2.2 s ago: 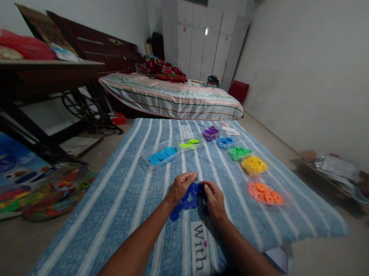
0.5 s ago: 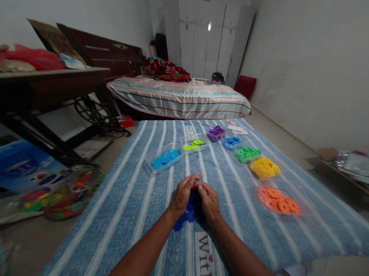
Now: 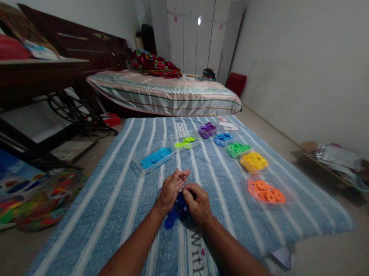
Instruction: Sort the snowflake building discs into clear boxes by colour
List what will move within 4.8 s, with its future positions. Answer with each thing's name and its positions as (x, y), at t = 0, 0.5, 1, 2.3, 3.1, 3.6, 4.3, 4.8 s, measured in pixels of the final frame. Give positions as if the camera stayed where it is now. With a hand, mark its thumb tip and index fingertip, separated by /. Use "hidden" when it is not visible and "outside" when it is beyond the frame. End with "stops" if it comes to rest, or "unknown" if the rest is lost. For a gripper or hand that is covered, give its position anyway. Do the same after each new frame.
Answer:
pile of dark blue snowflake discs: (178, 210) (189, 198) (190, 202) stops
left hand: (178, 169)/(188, 175) (171, 167)/(182, 174) (178, 172)/(183, 176) (186, 187)/(186, 184) (185, 184)/(186, 184) stops
right hand: (185, 192)/(180, 194) (163, 228)/(167, 221) (202, 190)/(199, 187) (207, 191)/(205, 191) stops

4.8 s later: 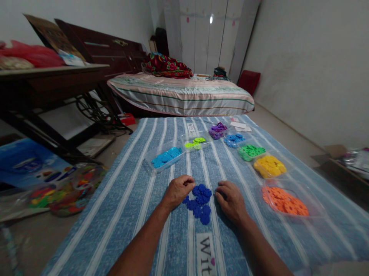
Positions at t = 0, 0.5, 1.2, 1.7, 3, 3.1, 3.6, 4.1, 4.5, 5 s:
left hand: (195, 184)/(195, 184) (195, 184)/(195, 184) (195, 184)/(195, 184) (195, 185)/(195, 185) (198, 191)/(200, 185) (199, 194)/(202, 185) (202, 195)/(206, 187) (204, 193)/(206, 188) (203, 189)/(206, 189) (204, 188)/(204, 191)
right hand: (218, 192)/(215, 192) (218, 193)/(215, 192) (218, 193)/(215, 193) (218, 193)/(215, 192) (207, 199)/(204, 194) (208, 199)/(205, 194) (210, 195)/(206, 193) (212, 194)/(207, 193) (213, 194)/(209, 192) (214, 194)/(209, 190)

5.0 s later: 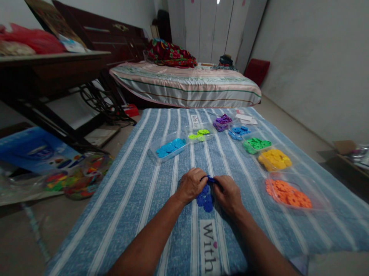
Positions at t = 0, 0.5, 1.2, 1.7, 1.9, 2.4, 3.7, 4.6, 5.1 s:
left hand: (207, 178)/(207, 181) (206, 175)/(206, 180) (209, 180)/(211, 181) (207, 179)/(211, 180) (209, 180)/(212, 182) (203, 182)/(205, 182) (195, 182)/(193, 185) (198, 176)/(196, 181) (196, 172)/(195, 177)

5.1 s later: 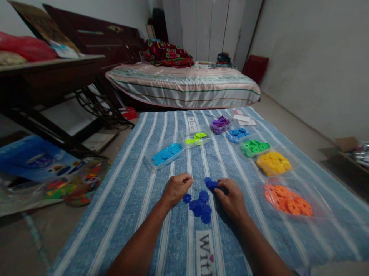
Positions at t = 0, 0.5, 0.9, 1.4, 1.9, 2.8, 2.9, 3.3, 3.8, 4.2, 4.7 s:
dark blue snowflake disc: (214, 185) (218, 179) (235, 129) (233, 134) hidden hidden hidden hidden hidden hidden hidden
dark blue snowflake disc: hidden (212, 184) (212, 184) (212, 184) (212, 184) (213, 185) (213, 185) (215, 185) (216, 185) (214, 184) (235, 130)
left hand: (193, 181)/(192, 185) (198, 164)/(198, 169) stops
right hand: (216, 189)/(216, 189) (220, 181)/(219, 181) (237, 131)/(236, 132) (234, 134)/(234, 135) (221, 154)/(221, 154) (213, 188)/(211, 184) (213, 188)/(212, 184) (214, 190)/(214, 186) (216, 190)/(214, 185) (217, 188)/(215, 187) (236, 132)/(236, 131)

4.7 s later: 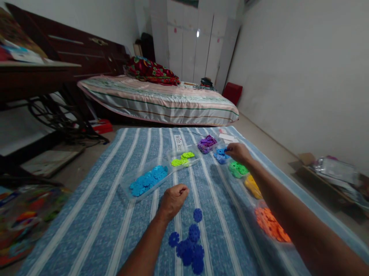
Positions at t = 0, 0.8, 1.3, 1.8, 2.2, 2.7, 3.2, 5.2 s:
right hand: (227, 154)/(226, 153) (216, 164)/(216, 164) (196, 226)/(196, 216) (200, 227)/(197, 216) (200, 226)/(199, 216) (202, 225)/(201, 216) (204, 225)/(203, 219) (221, 156)/(223, 159)

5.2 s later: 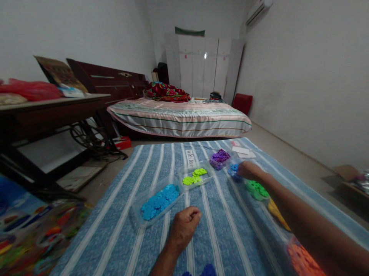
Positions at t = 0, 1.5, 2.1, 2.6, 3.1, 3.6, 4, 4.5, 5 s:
dark blue snowflake disc: hidden hidden hidden hidden hidden outside outside (235, 216) hidden
right hand: (238, 172)/(240, 175) outside outside outside outside outside outside (235, 219)/(233, 220) (240, 171)/(243, 172)

